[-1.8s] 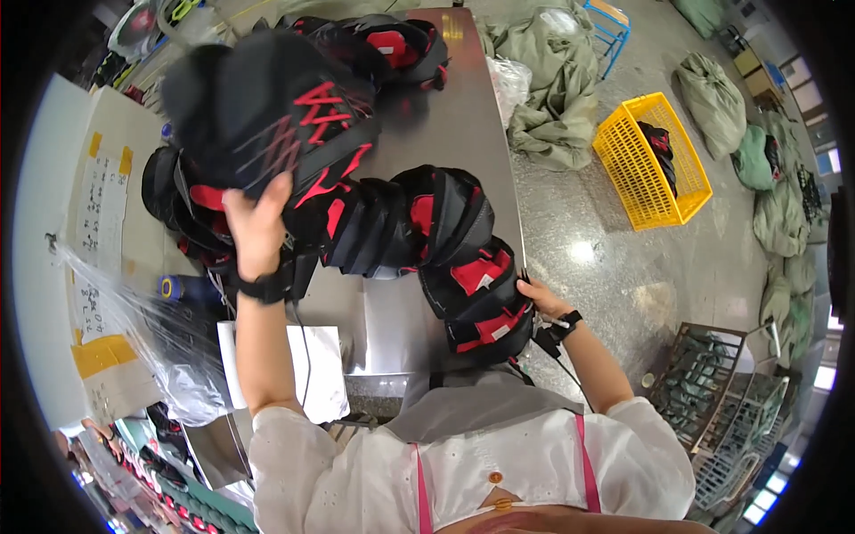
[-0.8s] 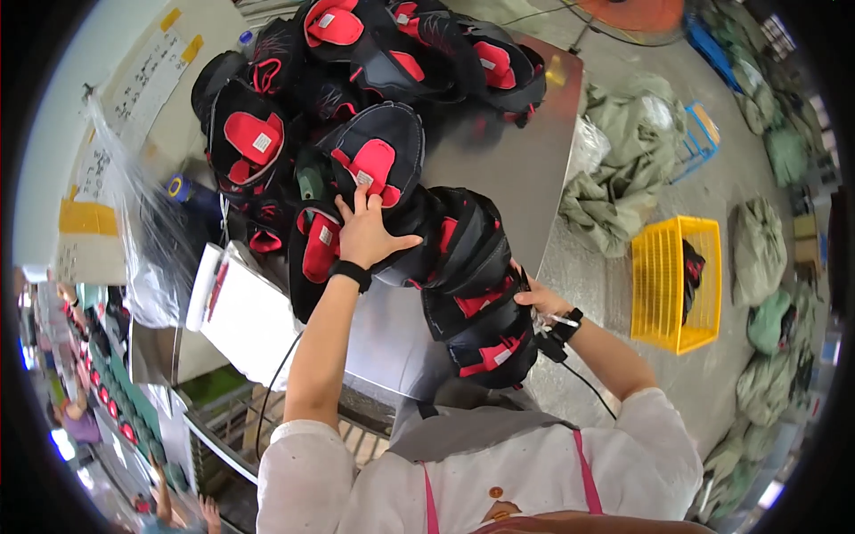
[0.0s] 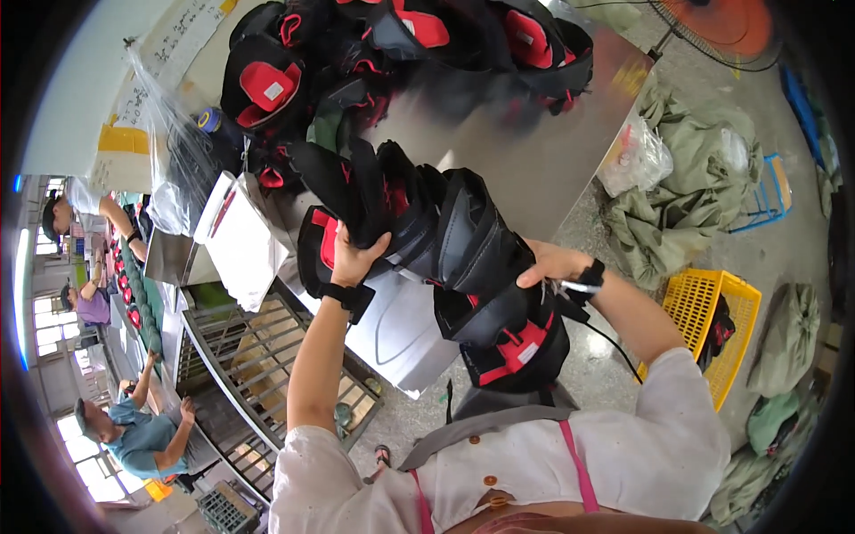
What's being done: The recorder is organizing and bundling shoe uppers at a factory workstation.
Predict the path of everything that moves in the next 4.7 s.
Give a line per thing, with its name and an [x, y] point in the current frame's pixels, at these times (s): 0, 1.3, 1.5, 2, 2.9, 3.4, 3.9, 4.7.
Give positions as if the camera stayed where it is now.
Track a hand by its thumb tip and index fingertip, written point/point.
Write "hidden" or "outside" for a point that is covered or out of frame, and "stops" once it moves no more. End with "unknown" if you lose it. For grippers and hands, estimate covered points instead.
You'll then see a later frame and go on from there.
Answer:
bundle of black and red shoe uppers: [448, 240] [444, 292] [402, 402] outside outside outside outside [161, 463]
white plastic tie string: hidden hidden hidden hidden outside outside outside [157, 467]
left hand: [389, 238]/[373, 213] [411, 310]/[386, 270] [384, 409]/[353, 391] outside outside outside outside [185, 472]/[181, 470]
right hand: [525, 289]/[490, 237] [531, 344]/[496, 286] [506, 434]/[416, 388] outside outside outside outside [162, 472]/[153, 470]

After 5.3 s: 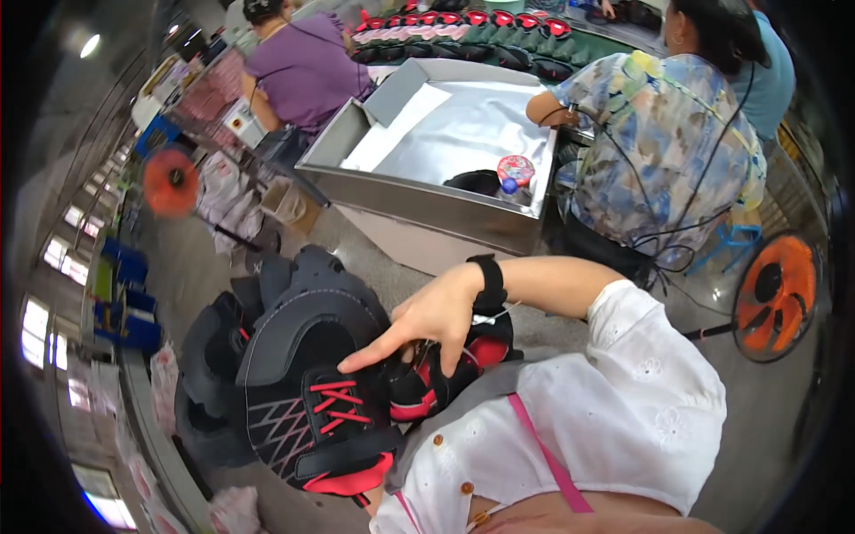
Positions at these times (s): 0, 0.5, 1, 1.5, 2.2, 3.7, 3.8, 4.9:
bundle of black and red shoe uppers: [321, 374] [378, 113] [484, 123] [491, 143] [491, 143] [491, 143] [491, 143] hidden
white plastic tie string: [484, 320] [453, 84] [488, 173] [464, 108] [452, 464] [405, 350] [420, 334] [640, 481]
small black thread snips: hidden hidden hidden [505, 74] hidden [477, 334] [490, 326] outside
left hand: [389, 447]/[380, 435] [359, 126]/[359, 112] [453, 99]/[458, 96] [433, 181]/[436, 179] [457, 178]/[463, 179] [483, 92]/[489, 85] [483, 99]/[490, 94] [710, 465]/[697, 478]
right hand: [452, 375]/[339, 367] [420, 94]/[382, 53] [494, 124]/[506, 110] [480, 81]/[499, 74] [435, 528]/outside [449, 324]/[463, 328] [470, 315]/[486, 320] outside

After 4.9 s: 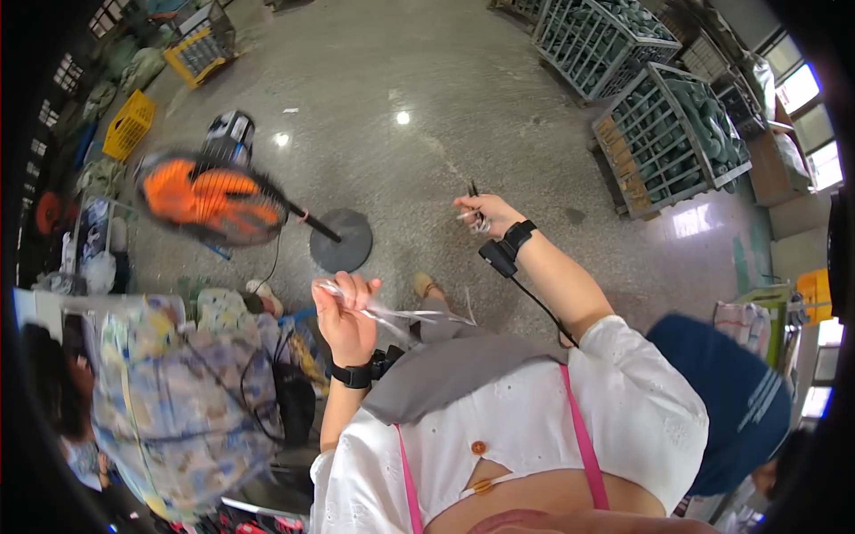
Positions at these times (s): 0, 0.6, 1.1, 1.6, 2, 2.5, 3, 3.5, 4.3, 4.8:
white plastic tie string: [394, 316] [403, 54] [321, 59] [282, 19] outside [211, 2] [191, 21] [167, 49] hidden hidden
small black thread snips: [474, 198] [428, 47] [353, 14] [293, 6] outside outside [210, 7] [162, 51] [129, 110] hidden
left hand: [323, 288]/[344, 294] [421, 68]/[411, 69] [323, 68]/[329, 69] [266, 24]/[266, 28] outside/[248, 0] [207, 5]/[209, 5] [178, 31]/[180, 30] [162, 51]/[161, 55] [148, 101]/[150, 99] [130, 103]/[133, 100]
right hand: [465, 196]/[458, 202] [422, 47]/[409, 52] [344, 14]/[343, 23] [294, 8]/[291, 11] outside outside/[217, 2] [207, 10]/[207, 12] [163, 50]/[164, 52] [130, 108]/[128, 110] [127, 109]/[128, 109]

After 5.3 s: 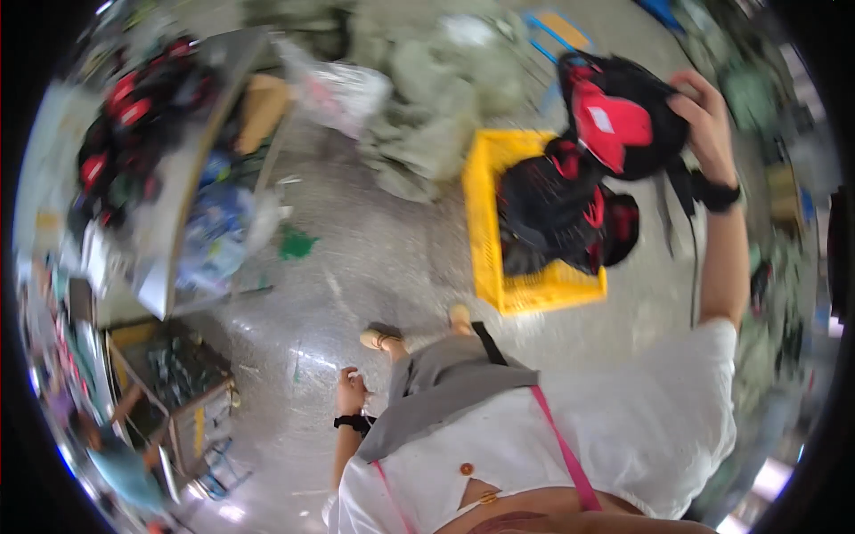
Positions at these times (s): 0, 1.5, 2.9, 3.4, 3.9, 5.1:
bundle of black and red shoe uppers: [581, 180] [145, 245] [155, 265] [150, 264] [134, 243] [145, 251]
white plastic tie string: [363, 395] [201, 353] hidden hidden hidden [132, 332]
left hand: [359, 376]/[360, 374] [180, 346]/[189, 339] [230, 293]/[209, 299] [209, 270]/[213, 269] [164, 337]/[146, 323] [127, 322]/[117, 319]
right hand: [676, 99]/[672, 84] [83, 146]/[89, 144] [219, 198]/[211, 187] [184, 219]/[157, 185] [156, 132]/[143, 134] [119, 220]/[118, 228]

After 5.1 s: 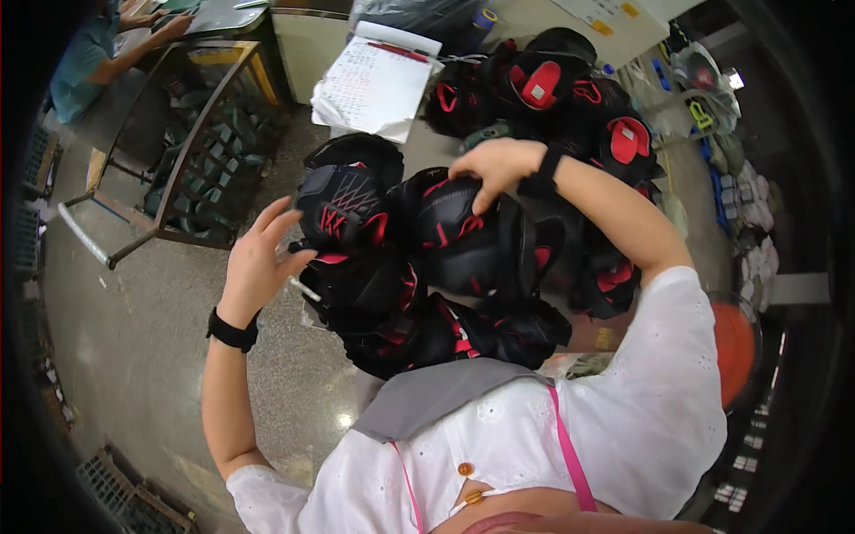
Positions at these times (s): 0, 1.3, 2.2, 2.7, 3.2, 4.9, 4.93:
bundle of black and red shoe uppers: [427, 260] [469, 269] [452, 281] [461, 270] [464, 269] [421, 292] [421, 293]
white plastic tie string: [305, 288] [473, 188] [490, 172] [456, 191] [466, 197] [423, 207] [421, 209]
left hand: [314, 260]/[307, 216] [456, 199]/[454, 191] [468, 177]/[460, 174] [461, 171]/[454, 173] [475, 176]/[468, 176] [451, 173]/[440, 170] [449, 173]/[438, 169]
right hand: [478, 209]/[455, 176] [580, 198]/[574, 179] [515, 162]/[511, 148] [495, 184]/[489, 177] [499, 177]/[497, 175] [499, 308]/[499, 287] [498, 310]/[497, 289]

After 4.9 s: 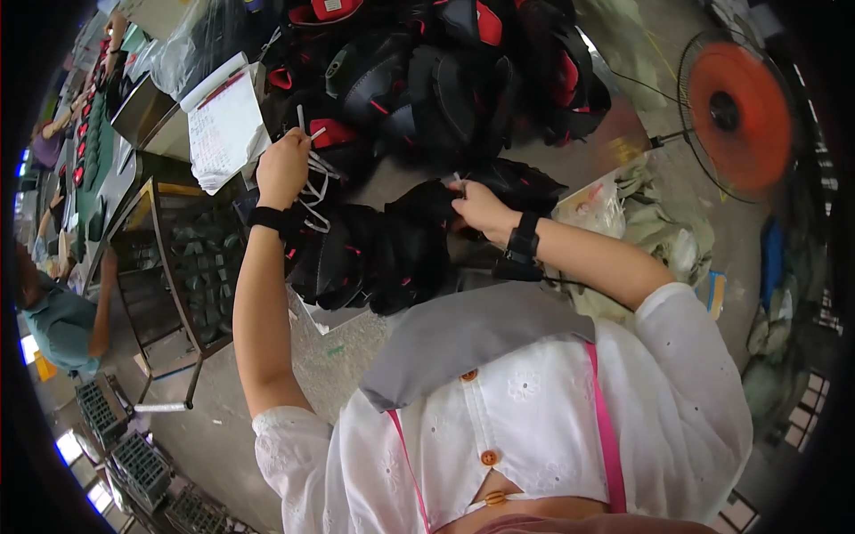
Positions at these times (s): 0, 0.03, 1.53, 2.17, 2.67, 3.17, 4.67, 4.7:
bundle of black and red shoe uppers: [381, 240] [381, 241] [347, 259] [299, 286] [288, 297] [296, 300] [309, 262] [311, 257]
white plastic tie string: [315, 180] [315, 183] [211, 331] [239, 378] [269, 320] [269, 308] [257, 255] [258, 252]
small black thread snips: [457, 180] [467, 183] [386, 141] [341, 162] [286, 168] [250, 216] [355, 332] [355, 332]
left hand: [309, 138]/[304, 142] [307, 140]/[302, 143] [183, 320]/[188, 317] [196, 376]/[204, 367] [230, 299]/[222, 279] [242, 268]/[235, 224] [222, 219]/[235, 221] [224, 218]/[237, 220]
right hand: [460, 200]/[448, 181] [461, 202]/[448, 184] [371, 167]/[391, 151] [300, 181]/[307, 154] [295, 213]/[278, 206] [262, 254]/[246, 255] [420, 285]/[402, 225] [416, 282]/[393, 224]

